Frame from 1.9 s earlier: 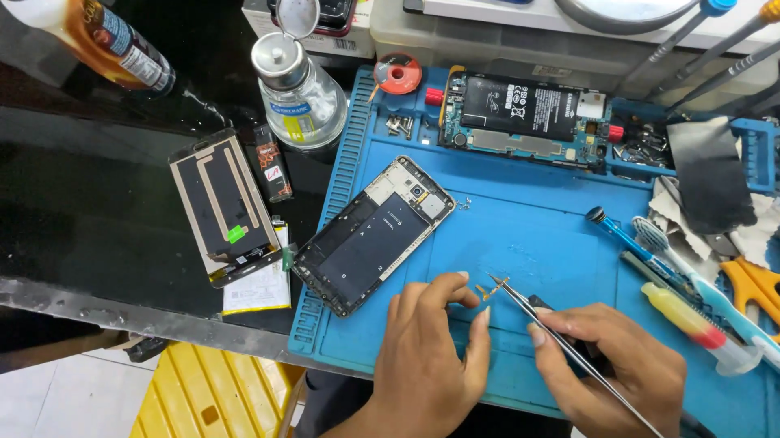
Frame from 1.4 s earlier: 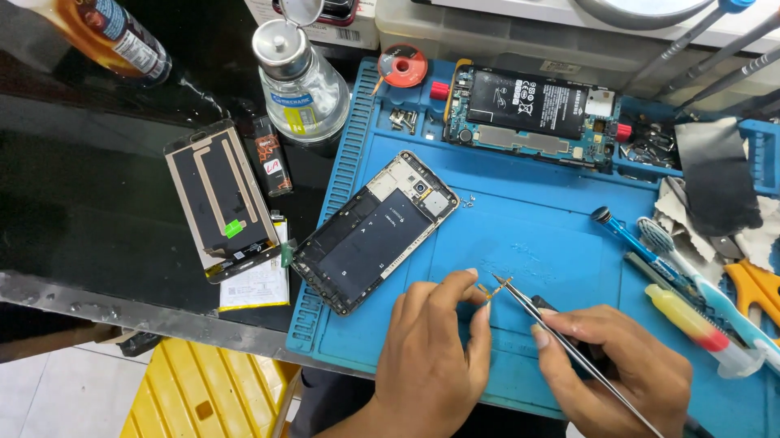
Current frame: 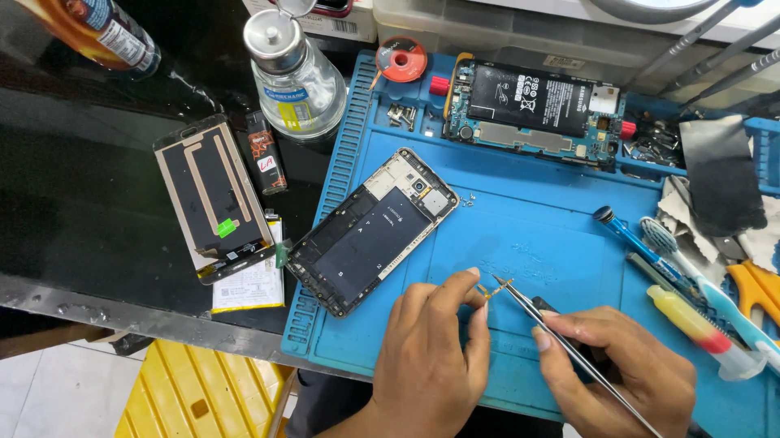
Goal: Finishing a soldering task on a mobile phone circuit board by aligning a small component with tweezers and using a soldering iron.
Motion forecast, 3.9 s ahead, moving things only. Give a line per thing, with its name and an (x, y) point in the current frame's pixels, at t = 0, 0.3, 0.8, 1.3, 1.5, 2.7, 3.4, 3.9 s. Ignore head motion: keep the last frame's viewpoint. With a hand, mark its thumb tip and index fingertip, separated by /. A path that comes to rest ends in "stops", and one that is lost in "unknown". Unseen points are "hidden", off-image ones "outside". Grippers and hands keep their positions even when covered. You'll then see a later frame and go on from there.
left hand: (482, 309)/(474, 273) (482, 306)/(474, 273) (479, 305)/(475, 274) (482, 306)/(475, 298) stops

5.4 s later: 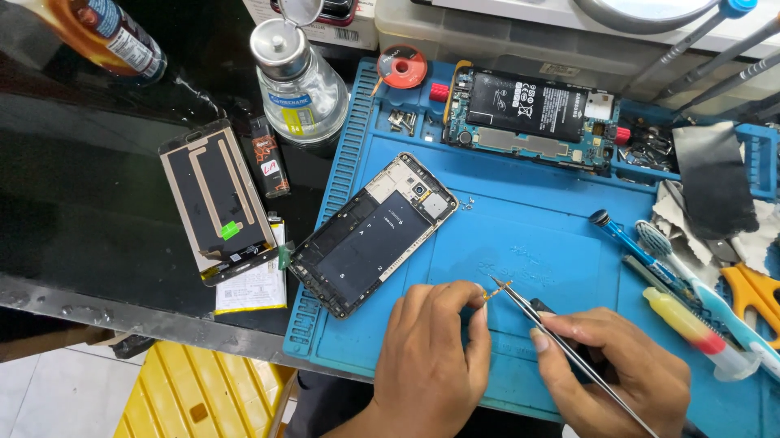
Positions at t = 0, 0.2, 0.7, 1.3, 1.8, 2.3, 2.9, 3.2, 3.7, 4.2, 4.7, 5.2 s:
left hand: (479, 308)/(477, 293) (479, 308)/(477, 293) (479, 307)/(477, 291) (479, 305)/(478, 285) (479, 305)/(478, 285) (480, 304)/(479, 286) (480, 305)/(479, 285) (480, 304)/(479, 286) (482, 308)/(477, 292) (479, 306)/(477, 308) (481, 304)/(478, 299) (483, 303)/(480, 303)

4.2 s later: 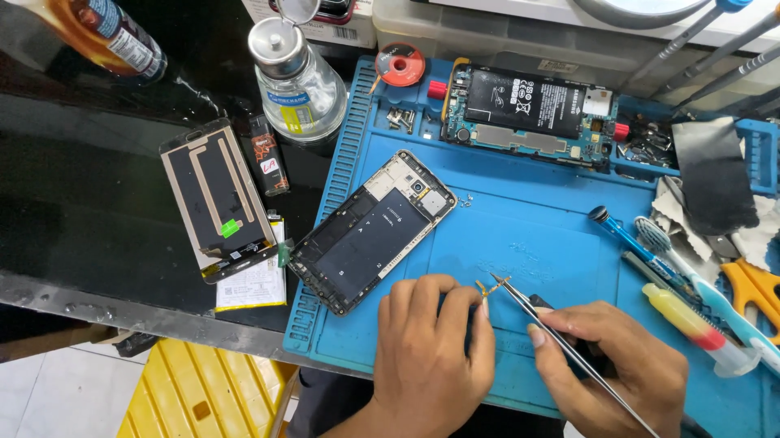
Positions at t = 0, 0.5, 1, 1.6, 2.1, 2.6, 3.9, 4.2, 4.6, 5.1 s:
left hand: (478, 302)/(476, 305) (480, 300)/(476, 296) (481, 299)/(478, 299) (482, 300)/(477, 300) (481, 301)/(476, 301) (481, 301)/(477, 301) (479, 314)/(473, 295) (479, 304)/(472, 287) (478, 302)/(474, 286) (479, 300)/(475, 280)

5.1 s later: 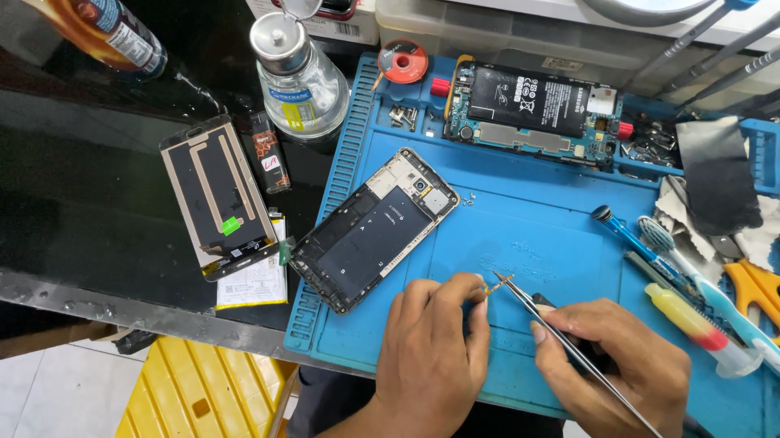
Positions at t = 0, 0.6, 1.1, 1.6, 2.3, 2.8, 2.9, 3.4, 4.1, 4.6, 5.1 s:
left hand: (482, 299)/(478, 279) (482, 301)/(480, 280) (484, 300)/(484, 290) (484, 297)/(484, 292) (486, 298)/(487, 291) (485, 299)/(486, 293) (485, 297)/(487, 295) (486, 297)/(485, 295) (483, 301)/(483, 289) (482, 302)/(481, 283) (483, 302)/(484, 280)

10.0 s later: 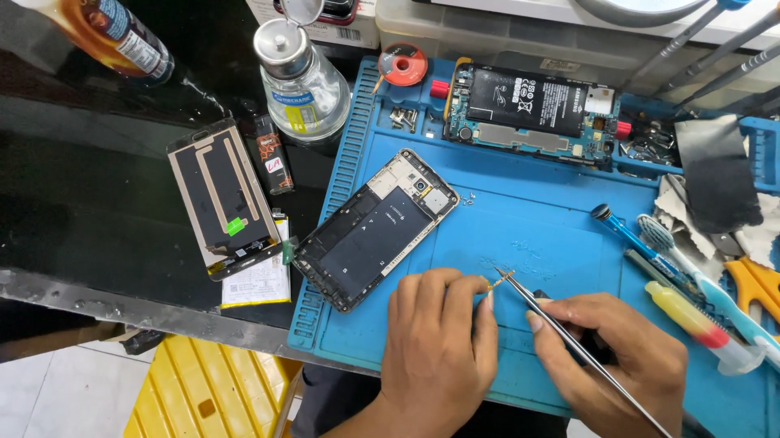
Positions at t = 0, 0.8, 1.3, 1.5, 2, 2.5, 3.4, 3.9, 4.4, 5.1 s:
metal tweezers: (589, 356) (588, 357) (588, 356) (588, 356) (588, 357) (588, 357) (588, 358) (590, 358) (610, 362) (637, 388)
small gold flex cable: (497, 282) (497, 281) (497, 281) (498, 281) (498, 281) (498, 281) (499, 282) (499, 279) (491, 305) (485, 321)
left hand: (486, 297)/(483, 288) (483, 293)/(482, 291) (480, 296)/(481, 284) (481, 300)/(482, 282) (480, 295)/(482, 283) (483, 297)/(482, 285) (487, 298)/(483, 287) (483, 296)/(482, 284) (477, 324)/(477, 317) (453, 338)/(473, 319)
right hand: (530, 318)/(549, 309) (531, 319)/(549, 310) (531, 319)/(546, 310) (529, 321)/(550, 312) (530, 323)/(550, 309) (529, 324)/(549, 310) (529, 322)/(550, 308) (533, 318)/(551, 309) (547, 309)/(567, 304) (596, 346)/(609, 320)

